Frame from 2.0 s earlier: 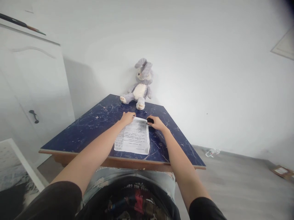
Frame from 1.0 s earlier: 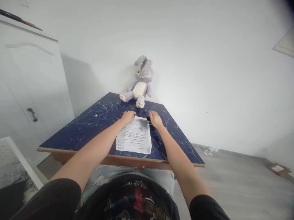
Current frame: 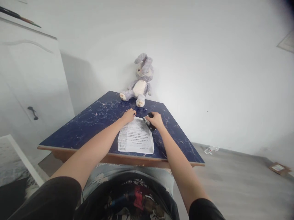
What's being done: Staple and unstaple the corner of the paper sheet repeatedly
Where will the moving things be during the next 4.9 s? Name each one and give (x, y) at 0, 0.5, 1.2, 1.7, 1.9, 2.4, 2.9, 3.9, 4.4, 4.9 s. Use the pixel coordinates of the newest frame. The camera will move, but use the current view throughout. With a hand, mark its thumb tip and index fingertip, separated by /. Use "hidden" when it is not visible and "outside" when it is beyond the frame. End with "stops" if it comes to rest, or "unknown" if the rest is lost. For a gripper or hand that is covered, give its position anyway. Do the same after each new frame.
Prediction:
printed paper sheet: (136, 136) (149, 140) (134, 135) (124, 134) (134, 136) (141, 139) (143, 139) (139, 130) stops
black stapler with orange button: (149, 122) (157, 130) (143, 125) (131, 124) (142, 126) (149, 129) (151, 130) (144, 121) stops
left hand: (134, 115)/(136, 115) (131, 112)/(134, 113) (122, 105)/(127, 104) (113, 101)/(118, 100) (118, 105)/(123, 104) (131, 114)/(133, 116) (139, 121)/(140, 120) (134, 109)/(136, 113) stops
right hand: (147, 117)/(150, 118) (152, 126)/(154, 125) (137, 117)/(136, 113) (126, 116)/(124, 110) (136, 118)/(135, 113) (143, 120)/(142, 117) (152, 127)/(147, 123) (150, 124)/(146, 114) (149, 122)/(145, 117) (143, 125)/(143, 119)

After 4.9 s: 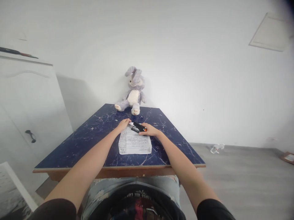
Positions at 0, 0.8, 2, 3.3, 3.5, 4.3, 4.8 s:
black stapler with orange button: (139, 128) (138, 122) (137, 122) (140, 127) stops
left hand: (130, 119)/(132, 123) (126, 115)/(134, 117) (126, 115)/(134, 117) (136, 119)/(135, 114) (138, 120)/(136, 115) (140, 123)/(140, 116) (141, 123)/(140, 117)
right hand: (140, 133)/(139, 128) (145, 125)/(138, 119) (144, 124)/(137, 121) (141, 129)/(141, 125) (143, 121)/(142, 118) (137, 127)/(140, 122) (139, 125)/(139, 122)

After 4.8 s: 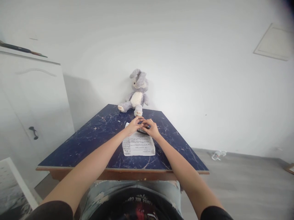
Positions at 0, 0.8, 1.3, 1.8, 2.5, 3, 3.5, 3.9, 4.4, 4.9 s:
left hand: (144, 125)/(143, 118) (128, 116)/(129, 117) (120, 124)/(123, 123) (118, 124)/(119, 123) (134, 123)/(138, 124) (135, 125)/(138, 124) (136, 129)/(139, 127) (137, 129)/(139, 129) (136, 124)/(139, 125) (136, 125)/(139, 123)
right hand: (142, 126)/(142, 124) (152, 122)/(153, 121) (159, 129)/(161, 128) (155, 122)/(155, 123) (144, 132)/(142, 124) stops

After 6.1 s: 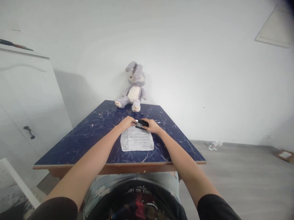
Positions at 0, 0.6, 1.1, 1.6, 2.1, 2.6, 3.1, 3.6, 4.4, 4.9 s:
printed paper sheet: (137, 136) (137, 136) (137, 136) (136, 135) (159, 145) (160, 144) (122, 141) (131, 149) (139, 148) (139, 144)
black stapler with orange button: (143, 125) (148, 122) (139, 123) (135, 127) (158, 134) (161, 135) (124, 132) (133, 138) (138, 134) (136, 132)
left hand: (135, 125)/(138, 124) (137, 125)/(138, 122) (135, 124)/(133, 119) (128, 112)/(128, 116) (130, 113)/(131, 119) (128, 111)/(129, 117) (107, 111)/(109, 114) (115, 113)/(116, 117) (128, 125)/(127, 126) (127, 123)/(128, 124)
right hand: (143, 127)/(140, 120) (147, 125)/(146, 119) (138, 125)/(137, 118) (134, 130)/(133, 123) (158, 136)/(157, 130) (152, 128)/(153, 122) (119, 124)/(120, 120) (128, 129)/(127, 123) (144, 135)/(141, 131) (136, 134)/(135, 132)

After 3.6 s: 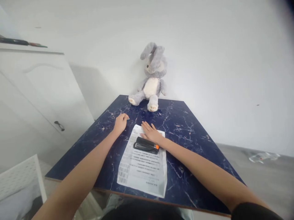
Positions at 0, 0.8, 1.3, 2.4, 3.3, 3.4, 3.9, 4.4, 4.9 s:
printed paper sheet: (144, 160) (153, 165) (153, 160) (149, 151) (142, 150) (145, 151) (147, 152) stops
black stapler with orange button: (147, 145) (153, 148) (150, 147) (177, 136) (174, 142) (174, 142) (175, 145) (173, 144) (171, 146)
left hand: (126, 116)/(128, 119) (141, 131)/(140, 132) (140, 128)/(141, 130) (142, 127)/(141, 122) (140, 126)/(138, 122) (140, 126)/(138, 122) (143, 127)/(141, 124) (145, 128)/(142, 125) (145, 129)/(143, 126)
right hand: (141, 135)/(141, 126) (160, 151)/(157, 144) (150, 149)/(149, 145) (175, 131)/(175, 139) (172, 141)/(166, 143) (171, 140)/(167, 145) (170, 144)/(169, 148) (168, 142)/(168, 149) (164, 145)/(158, 142)

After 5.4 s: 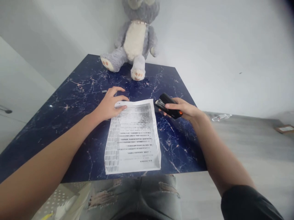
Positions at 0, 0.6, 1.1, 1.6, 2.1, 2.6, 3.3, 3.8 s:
printed paper sheet: (133, 136) (142, 131) stops
black stapler with orange button: (169, 106) (138, 125) (142, 124) (142, 118) (144, 109) (141, 117) stops
left hand: (129, 109)/(129, 103) (134, 110)/(137, 108) (129, 97)/(136, 105) (119, 88)/(133, 96) (132, 104)/(137, 102) (131, 102)/(131, 95) (121, 96)/(127, 99) (105, 95)/(108, 96)
right hand: (165, 105)/(162, 108) (137, 130)/(142, 129) (155, 132)/(147, 128) (147, 122)/(132, 113) (151, 113)/(138, 107) (141, 123)/(139, 117) (148, 114)/(146, 111) (171, 99)/(174, 99)

